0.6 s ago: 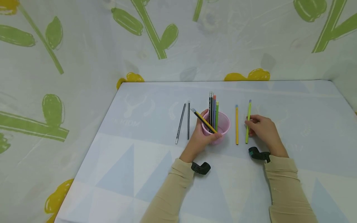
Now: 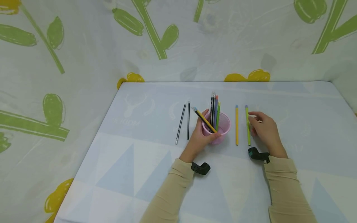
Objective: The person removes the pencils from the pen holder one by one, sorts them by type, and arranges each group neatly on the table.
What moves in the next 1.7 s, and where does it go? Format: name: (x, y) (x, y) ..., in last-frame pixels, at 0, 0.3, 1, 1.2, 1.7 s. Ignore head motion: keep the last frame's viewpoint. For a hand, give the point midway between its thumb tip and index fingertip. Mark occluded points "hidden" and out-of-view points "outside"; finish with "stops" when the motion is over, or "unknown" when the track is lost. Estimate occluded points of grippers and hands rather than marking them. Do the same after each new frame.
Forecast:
left hand: (213, 121) (211, 118) (209, 119) (208, 117) (201, 115)
right hand: (248, 115) (242, 112) (219, 120) stops

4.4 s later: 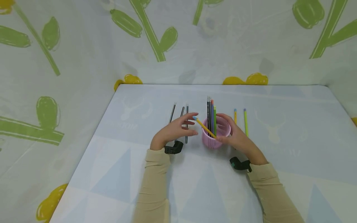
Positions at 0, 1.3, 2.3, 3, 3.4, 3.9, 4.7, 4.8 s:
green pencil with black tip: (215, 121) (219, 124) (270, 110) (256, 125) (253, 128) stops
left hand: (197, 123) (218, 130) stops
right hand: (216, 125) (217, 120) (272, 101) (255, 118) (253, 121) (256, 115) (220, 121) (218, 123)

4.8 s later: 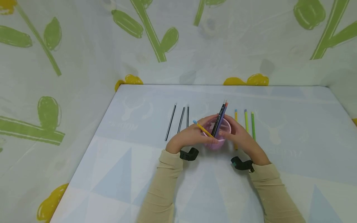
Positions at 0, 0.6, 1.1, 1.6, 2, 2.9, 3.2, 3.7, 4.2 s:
black striped pencil: (218, 119) (218, 119) (218, 119) (218, 119) (216, 118) (216, 118) (212, 120) (184, 107) (162, 111)
left hand: (217, 129) (214, 127) (210, 122) (209, 120) (211, 119) (216, 117) (213, 113) (180, 98) (157, 99)

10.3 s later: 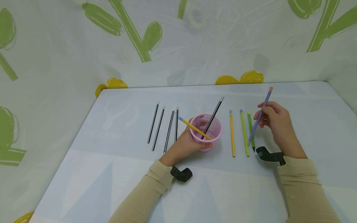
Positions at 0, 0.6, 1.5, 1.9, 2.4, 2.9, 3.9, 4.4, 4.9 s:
purple pencil with orange eraser: (260, 116) (260, 126) (258, 133) (264, 137) stops
black striped pencil: (213, 118) (213, 118) (213, 118) (213, 118) (213, 118) (213, 118) (213, 118) (199, 116) (188, 113)
left hand: (207, 131) (207, 131) (207, 131) (207, 131) (207, 131) (206, 131) (205, 122) (207, 121) (191, 107)
right hand: (261, 107) (257, 116) (256, 118) (256, 112) (232, 113) (207, 122) (206, 123) (203, 127) (204, 126)

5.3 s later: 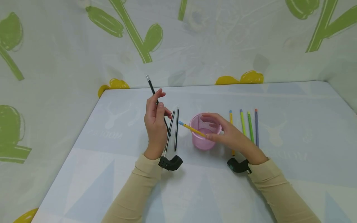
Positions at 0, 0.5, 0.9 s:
black striped pencil: (158, 106) (186, 122) (187, 124)
left hand: (162, 97) (187, 113) (190, 119)

